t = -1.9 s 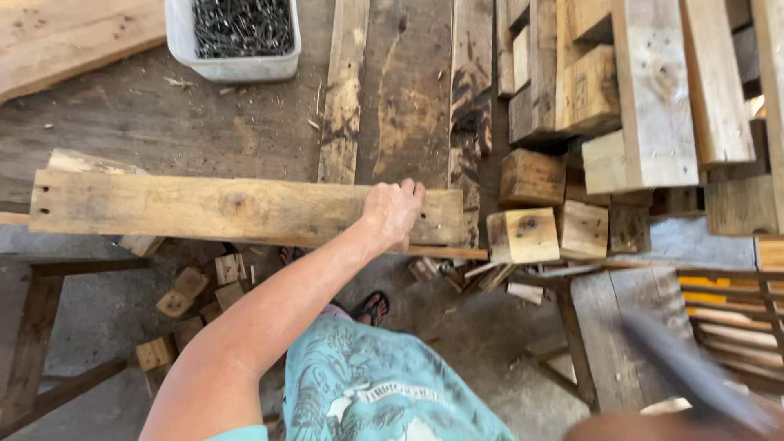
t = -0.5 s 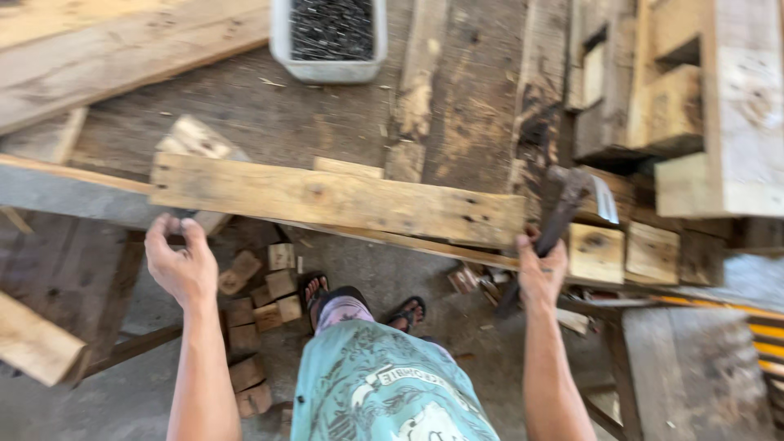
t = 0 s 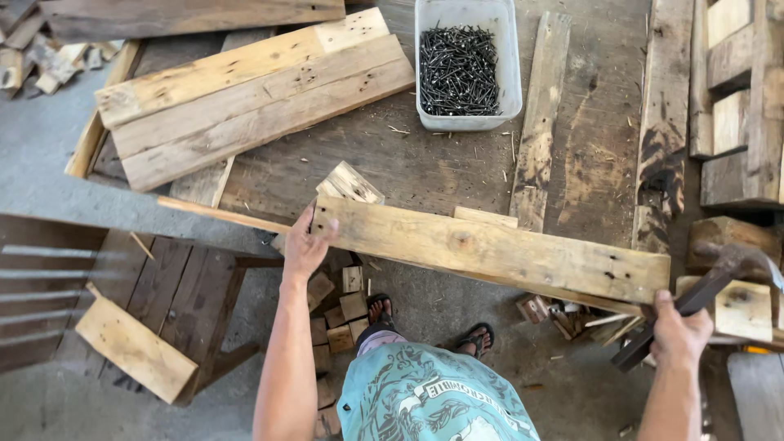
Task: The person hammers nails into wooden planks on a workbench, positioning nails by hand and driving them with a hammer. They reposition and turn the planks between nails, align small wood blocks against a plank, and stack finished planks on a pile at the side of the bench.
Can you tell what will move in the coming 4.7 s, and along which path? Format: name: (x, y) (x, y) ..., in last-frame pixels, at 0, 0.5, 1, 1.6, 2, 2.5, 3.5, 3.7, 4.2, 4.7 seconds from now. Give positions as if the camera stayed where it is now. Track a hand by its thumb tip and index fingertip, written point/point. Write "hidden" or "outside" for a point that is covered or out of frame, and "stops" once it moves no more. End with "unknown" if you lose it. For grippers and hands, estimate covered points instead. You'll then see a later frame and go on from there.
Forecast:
claw hammer: (701, 292) (711, 305) (700, 303) (709, 309) (696, 342) (471, 203) (409, 170) (412, 167) (421, 160) (433, 159)
long pale plank with a knot: (488, 250) (502, 255) (488, 243) (501, 247) (518, 246) (510, 245) (501, 239) (501, 236) (492, 235) (490, 233)
small pale wood block: (349, 190) (366, 200) hidden hidden hidden hidden hidden hidden (355, 202) (363, 202)
left hand: (334, 213)/(327, 194) (333, 207)/(338, 211) (353, 251)/(338, 175) (334, 247)/(342, 173) (354, 249)/(331, 196) (357, 220)/(347, 210) (363, 216)/(354, 210) (364, 215)/(356, 210) (371, 213)/(364, 213) (393, 222)/(367, 213)
right hand: (660, 281)/(669, 285) (679, 284)/(682, 292) (668, 279)/(673, 291) (677, 282)/(682, 288) (677, 308)/(715, 317) (461, 238)/(480, 213) (401, 200)/(419, 183) (404, 199)/(420, 181) (413, 193)/(422, 181) (422, 188)/(432, 178)

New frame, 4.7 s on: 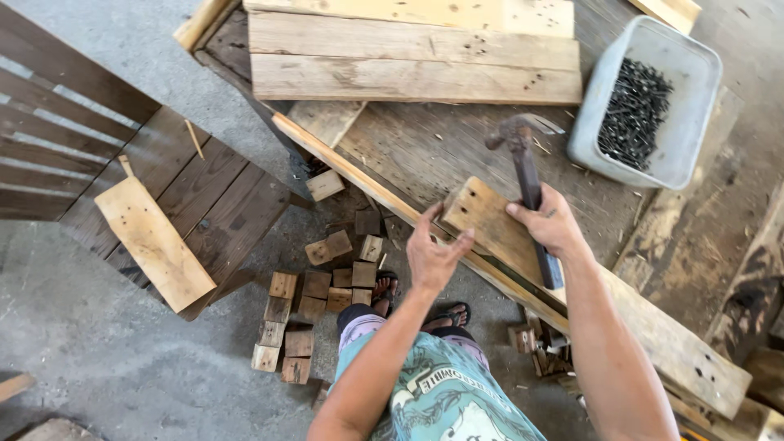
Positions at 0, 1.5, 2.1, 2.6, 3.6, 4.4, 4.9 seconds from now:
claw hammer: (528, 181) (541, 184) (541, 194) (564, 315) (498, 275) (503, 287) (531, 302)
steel nail: hidden hidden (333, 283) (463, 215) (459, 221) (467, 229) (467, 229)
left hand: (472, 229)/(442, 206) (473, 230)/(453, 216) (324, 264)/(327, 257) (451, 217)/(457, 205) (454, 227)/(461, 217) (465, 189)/(457, 186) (468, 197)/(454, 184)
right hand: (504, 204)/(517, 199) (517, 210)/(530, 205) (516, 217)/(524, 209) (539, 333)/(541, 315) (487, 295)/(511, 275) (488, 308)/(507, 299) (508, 321)/(526, 307)

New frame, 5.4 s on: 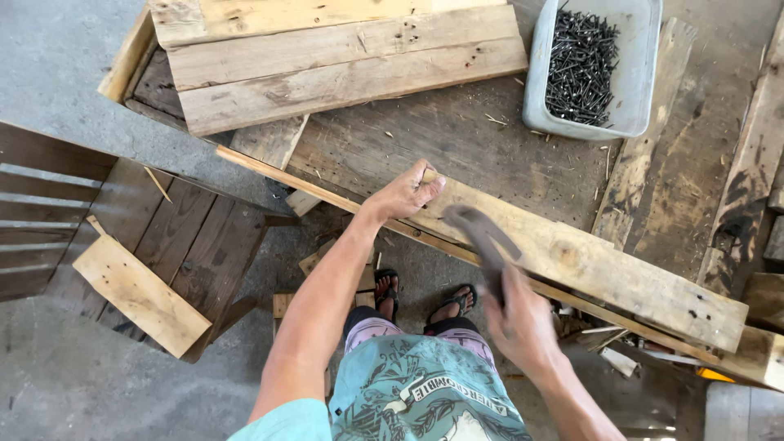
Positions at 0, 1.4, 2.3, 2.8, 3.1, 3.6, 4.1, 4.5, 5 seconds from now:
claw hammer: (490, 257) (636, 283) (487, 268) (488, 259) (611, 278) (710, 320) (679, 310) (710, 301) (468, 162)
long pale plank with a knot: (578, 260) (578, 260) (578, 260) (578, 260) (578, 260) (566, 259) (555, 259) (555, 257) (570, 257)
left hand: (444, 183)/(434, 180) (452, 179)/(441, 176) (457, 181)/(447, 168) (455, 176)/(445, 170) (441, 177)/(432, 169) (405, 164)/(391, 178) (377, 162)/(372, 168) (396, 169)/(383, 152) (411, 184)/(379, 191)
right hand: (491, 297)/(506, 301) (565, 305)/(578, 304) (479, 287)/(493, 278) (477, 280)/(493, 278) (583, 298)/(595, 300) (678, 304)/(695, 321) (643, 311)/(663, 331) (672, 301)/(703, 301) (466, 173)/(461, 163)

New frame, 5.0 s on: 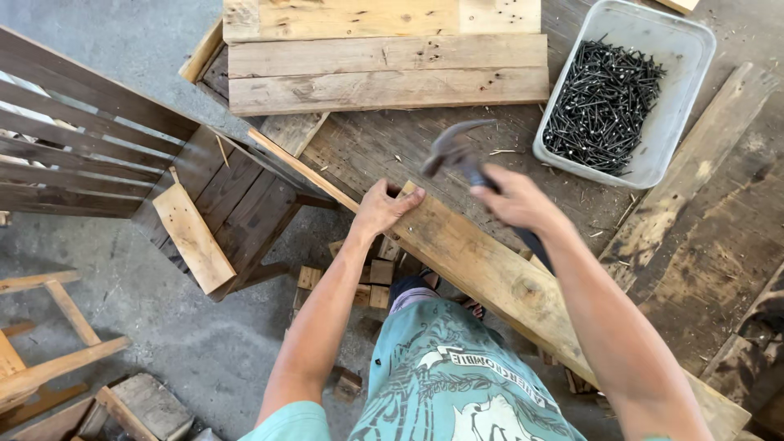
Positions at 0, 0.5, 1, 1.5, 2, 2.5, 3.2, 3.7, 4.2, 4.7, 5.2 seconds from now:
claw hammer: (484, 184) (485, 190) (485, 211) (577, 306) (561, 356) (575, 356) (559, 329) (570, 358) (576, 377) (576, 315) (523, 288)
steel nail: hidden hidden hidden hidden hidden (565, 111) (347, 218) (406, 198) (415, 203) (417, 208) (417, 217)
left hand: (425, 193)/(400, 195) (428, 194)/(401, 195) (423, 194)/(398, 195) (412, 196)/(390, 171) (539, 132)/(541, 132) (549, 109)/(549, 103) (340, 203)/(350, 202) (410, 200)/(417, 189) (434, 213)/(432, 206) (436, 217)/(435, 210) (431, 196)/(430, 187)
right hand: (478, 194)/(479, 183) (472, 193)/(474, 178) (478, 215)/(476, 202) (553, 317)/(582, 287) (532, 364)/(566, 354) (549, 366)/(579, 349) (540, 346)/(560, 315) (543, 367)/(566, 342) (548, 384)/(572, 363) (512, 324)/(555, 300) (499, 310)/(532, 271)

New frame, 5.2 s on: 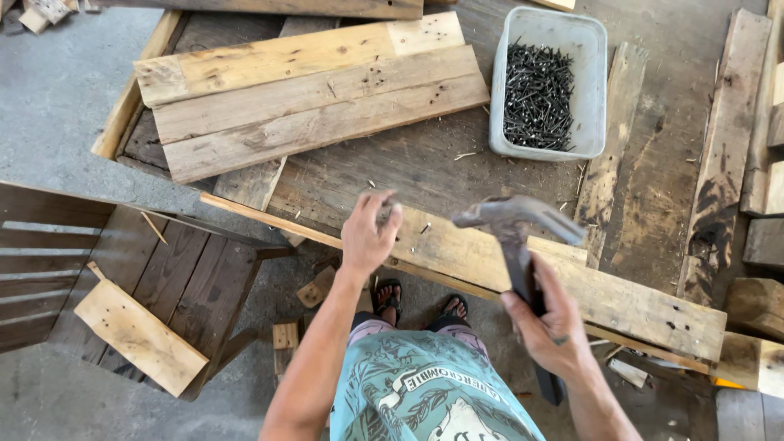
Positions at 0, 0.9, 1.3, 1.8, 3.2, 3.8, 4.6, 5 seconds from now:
claw hammer: (521, 269) (706, 338) (596, 259) (540, 265) (595, 276) (670, 315) (644, 407) (640, 413)
long pale plank with a knot: (551, 282) (551, 282) (551, 282) (551, 282) (532, 273) (499, 274) (486, 266) (486, 266)
steel nail: hidden hidden hidden hidden hidden hidden (592, 290) (622, 287)
left hand: (404, 210)/(399, 202) (411, 203)/(410, 207) (416, 195)/(414, 197) (413, 197)/(412, 200) (391, 196)/(391, 204) (326, 189)/(322, 198) (571, 297)/(572, 270) (610, 291)/(609, 276)
right hand: (507, 297)/(522, 251) (680, 339)/(707, 311) (566, 294)/(576, 292) (524, 297)/(533, 297) (573, 299)/(589, 285) (637, 317)/(659, 326) (614, 405)/(618, 400) (610, 416)/(614, 410)

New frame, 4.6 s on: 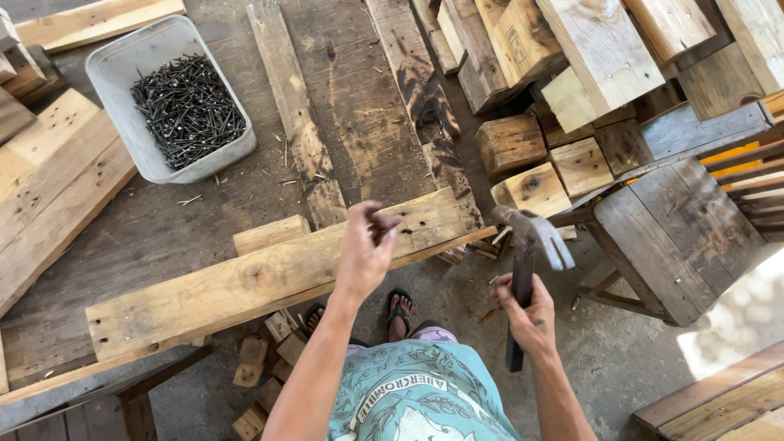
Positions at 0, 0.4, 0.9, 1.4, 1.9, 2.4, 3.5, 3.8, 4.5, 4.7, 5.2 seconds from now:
claw hammer: (523, 272) (519, 281) (559, 232) (542, 221) (501, 240) (489, 247) (491, 241) (694, 270) (503, 230) (499, 238) (498, 252)
steel nail: (394, 218) (429, 194) (428, 204) (432, 211) (432, 211) (432, 211) (432, 211) (432, 211) hidden hidden hidden
left hand: (391, 233)/(378, 210) (431, 201)/(420, 189) (431, 207)/(416, 193) (413, 233)/(385, 183) (375, 270)/(358, 203) (371, 265)/(358, 199) (372, 261)/(363, 199) (369, 265)/(364, 201) (387, 251)/(357, 192) (312, 205)/(288, 184) (326, 236)/(318, 231)
right hand: (501, 288)/(503, 281) (497, 301)/(502, 293) (529, 263)/(541, 246) (531, 251)/(539, 242) (499, 257)/(511, 248) (490, 260)/(502, 247) (485, 267)/(498, 260) (626, 258)/(624, 252) (488, 256)/(497, 252) (488, 262)/(499, 257) (481, 273)/(492, 272)

